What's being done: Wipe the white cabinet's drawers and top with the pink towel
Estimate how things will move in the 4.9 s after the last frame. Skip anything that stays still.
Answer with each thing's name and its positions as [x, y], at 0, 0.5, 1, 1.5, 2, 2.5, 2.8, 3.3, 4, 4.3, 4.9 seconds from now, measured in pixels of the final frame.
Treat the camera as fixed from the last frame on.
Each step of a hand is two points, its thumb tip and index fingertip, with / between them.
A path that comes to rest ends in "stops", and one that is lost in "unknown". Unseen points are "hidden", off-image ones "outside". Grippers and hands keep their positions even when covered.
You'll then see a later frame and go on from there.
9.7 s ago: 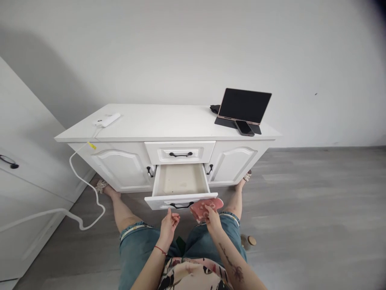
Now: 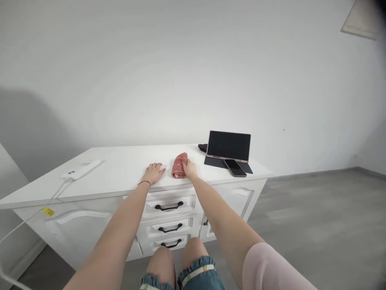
left hand: [164, 169]/[163, 166] [165, 169]/[162, 167] [165, 169]/[162, 167] [165, 170]/[162, 166] [164, 169]/[163, 166] [163, 168]/[164, 164] [160, 165]/[162, 162] [157, 164]/[159, 163] [159, 166]/[161, 167] [159, 165]/[161, 166] [166, 193]/[167, 191]

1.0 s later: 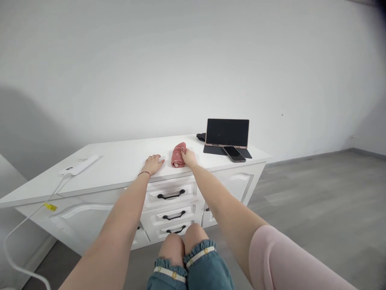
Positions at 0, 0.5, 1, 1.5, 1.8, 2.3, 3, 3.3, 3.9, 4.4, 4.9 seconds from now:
left hand: [163, 160]/[161, 158] [163, 160]/[161, 157] [162, 160]/[161, 157] [161, 159]/[162, 155] [158, 156]/[159, 153] [155, 155]/[156, 154] [157, 156]/[159, 157] [157, 156]/[159, 157] [165, 181]/[166, 180] [170, 196]/[168, 197] [170, 196]/[167, 197]

